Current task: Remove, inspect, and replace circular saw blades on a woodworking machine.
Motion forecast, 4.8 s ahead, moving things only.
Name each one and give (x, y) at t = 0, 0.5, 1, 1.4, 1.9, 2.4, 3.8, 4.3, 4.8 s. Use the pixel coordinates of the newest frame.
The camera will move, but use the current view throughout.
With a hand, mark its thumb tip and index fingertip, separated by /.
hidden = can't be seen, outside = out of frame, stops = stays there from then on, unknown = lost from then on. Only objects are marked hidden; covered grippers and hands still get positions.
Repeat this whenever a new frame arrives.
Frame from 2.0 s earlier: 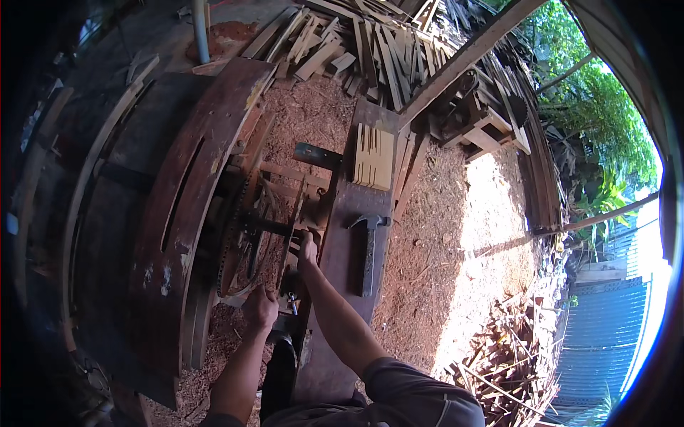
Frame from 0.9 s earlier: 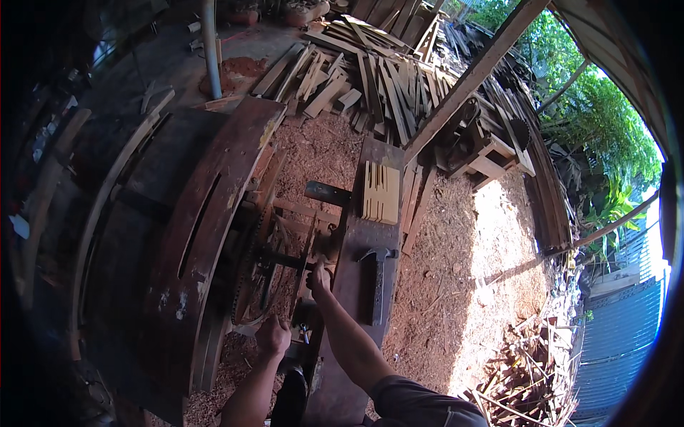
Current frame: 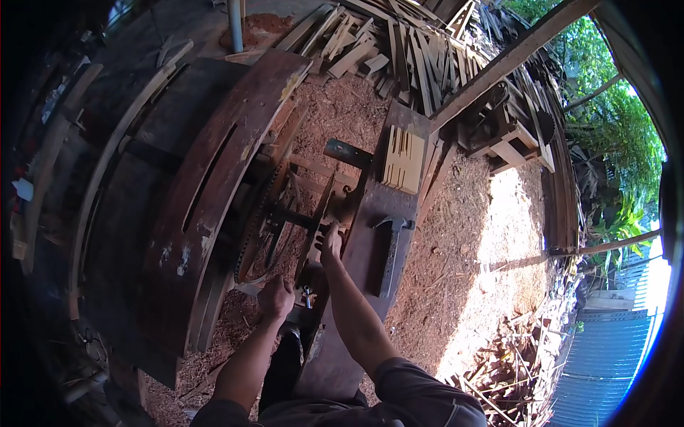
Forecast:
metal arbor nut: hidden (335, 231) (369, 253) stops
round metal flange washer: hidden hidden hidden (317, 225) (319, 226) (321, 230) (345, 301) stops
left hand: (285, 282)/(281, 282) (287, 281)/(282, 283) (288, 281)/(282, 280) (282, 281)/(278, 279) (284, 279)/(280, 280) (282, 282)/(277, 284) (312, 237)/(302, 231) (317, 233)/(310, 236) (319, 227)/(313, 233)
right hand: (334, 221)/(322, 226) (339, 228)/(325, 237) (361, 252)/(371, 248) (319, 238)/(324, 240) (323, 217)/(313, 226) (331, 221)/(319, 229) (342, 301)/(355, 295) stops

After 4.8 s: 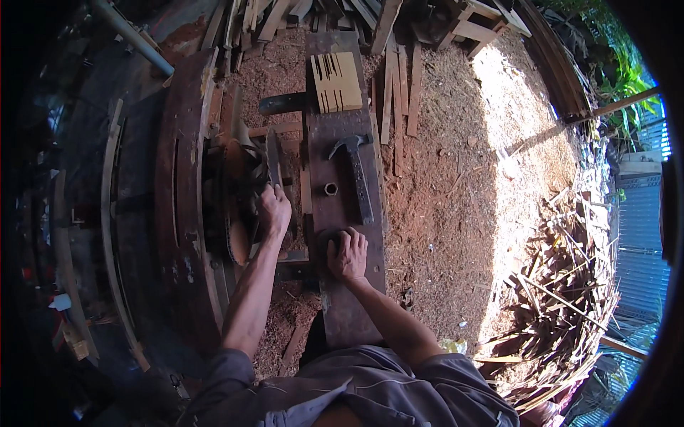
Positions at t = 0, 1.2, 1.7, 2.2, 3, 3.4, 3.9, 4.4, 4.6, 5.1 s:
dark saw blade with rusty hub: (274, 173) (255, 202) (232, 297) (277, 351) (227, 388) (212, 396) (205, 398) (199, 403) (194, 402) (181, 373)
left hand: (277, 185)/(276, 192) (232, 223)/(231, 218) (203, 353)/(194, 337) (254, 389)/(247, 371) (231, 405)/(227, 389) (225, 410)/(220, 395) (219, 414)/(214, 402) (210, 419)/(205, 409) (208, 421)/(203, 412) (198, 417)/(194, 407)
right hand: (332, 243)/(342, 232) (330, 240)/(340, 230) (340, 238)/(345, 228) (339, 291)/(326, 279) (262, 353)/(253, 350) (231, 374)/(222, 371) (224, 367)/(220, 370) (218, 368)/(213, 366) (212, 366)/(205, 363) (203, 309)/(207, 309)

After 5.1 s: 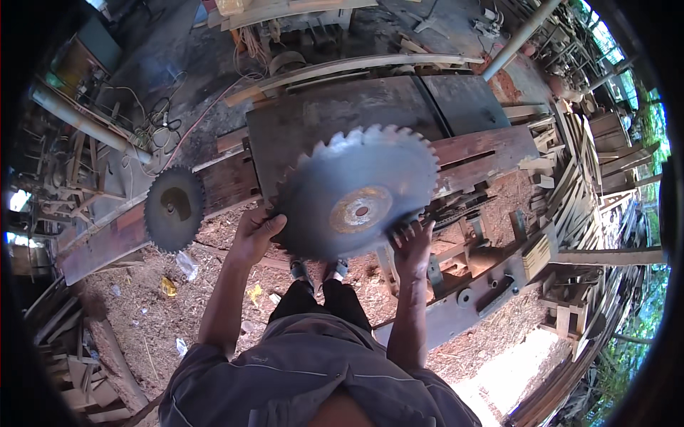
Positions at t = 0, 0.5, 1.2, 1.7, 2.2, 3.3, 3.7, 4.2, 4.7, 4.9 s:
dark saw blade with rusty hub: (359, 199) (405, 224) (374, 227) (361, 213) (352, 206) (352, 198) (357, 202) stops
saw blade with oily stain: (174, 208) (174, 208) (174, 208) (174, 208) (174, 208) (175, 211) (181, 213) (167, 207) (255, 189) (363, 230)
left hand: (279, 218)/(287, 209) (330, 233)/(356, 227) (298, 219)/(308, 187) (309, 182)/(305, 180) (312, 163)/(309, 164) (185, 244)/(175, 246) (171, 242)/(177, 242) (159, 240)/(160, 233) (197, 218)/(198, 220) (281, 238)/(286, 226)
right hand: (433, 222)/(409, 215) (441, 289)/(434, 271) (438, 243)/(432, 229) (408, 238)/(401, 232) (389, 234)/(381, 243) (315, 211)/(316, 214) (216, 228)/(218, 232) (199, 220)/(201, 214) (294, 251)/(291, 246) (377, 299)/(374, 293)

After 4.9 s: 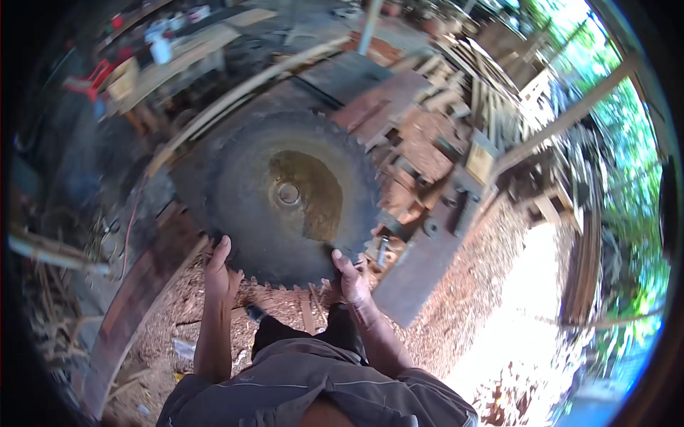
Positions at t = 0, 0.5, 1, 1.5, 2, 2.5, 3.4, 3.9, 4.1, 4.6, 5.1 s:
saw blade with oily stain: (290, 196) (480, 209) (471, 204) (457, 186) (448, 183) (438, 185) (422, 180) (428, 175) (424, 174) (419, 176) (418, 172)
left hand: (228, 239)/(228, 229) (396, 238)/(403, 234) (414, 235)/(413, 229) (414, 221)/(416, 219) (415, 217)/(419, 220) (413, 218)/(413, 224) (401, 214)/(399, 218) (405, 214)/(398, 202) (414, 200)/(403, 184) (411, 178)/(405, 174) (412, 175)/(406, 177)
right hand: (338, 253)/(332, 250) (495, 240)/(493, 241) (494, 221)/(492, 222) (475, 189)/(473, 192) (464, 185)/(463, 188) (455, 182)/(455, 186) (439, 177)/(440, 179) (441, 168)/(435, 180) (460, 204)/(450, 209) (433, 254)/(433, 255) (432, 253)/(430, 256)

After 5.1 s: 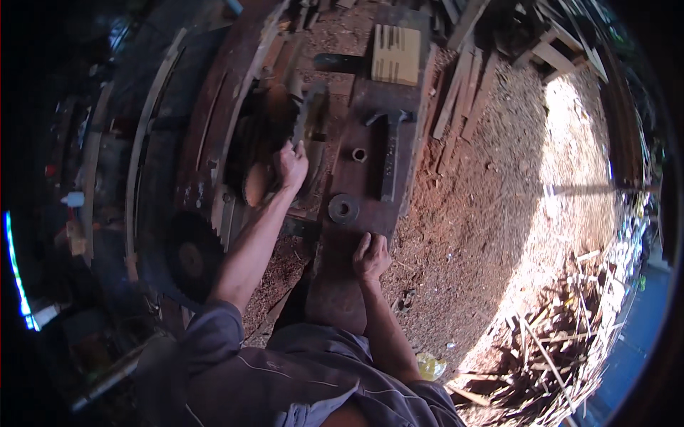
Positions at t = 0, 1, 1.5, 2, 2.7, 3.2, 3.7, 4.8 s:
dark saw blade with rusty hub: (192, 257) (192, 257) (200, 249) (193, 262) (188, 268) (182, 263) (163, 278) outside
claw hammer: (391, 148) (391, 148) (391, 148) (391, 148) (391, 148) (399, 152) (464, 143) (543, 109)
left hand: (304, 142)/(300, 147) (215, 271)/(202, 267) (218, 255)/(204, 249) (355, 265)/(338, 250) (211, 288)/(218, 285) (200, 278)/(199, 272) (199, 346)/(188, 340) (474, 16)/(466, 14)
right hand: (370, 235)/(372, 238) (412, 218)/(416, 217) (393, 227)/(398, 228) (376, 230)/(379, 232) (365, 246)/(364, 235) (390, 143)/(413, 146) (449, 151)/(457, 149) (528, 114)/(530, 115)

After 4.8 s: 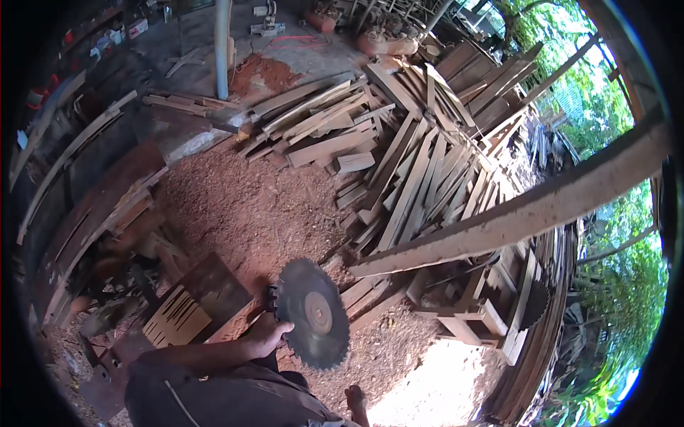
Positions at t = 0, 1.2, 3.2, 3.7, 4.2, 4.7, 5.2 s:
dark saw blade with rusty hub: (314, 314) (282, 105) outside outside outside outside outside
claw hammer: (356, 400) (384, 174) hidden (350, 8) (339, 10) outside outside
left hand: (291, 324)/(293, 310) (250, 171)/(247, 168) outside (290, 2)/outside outside outside outside
right hand: (344, 389)/(350, 388) (375, 181)/(375, 184) (364, 61)/(365, 63) (342, 11)/(343, 14) (334, 15)/(336, 18) (323, 15)/(323, 17) outside

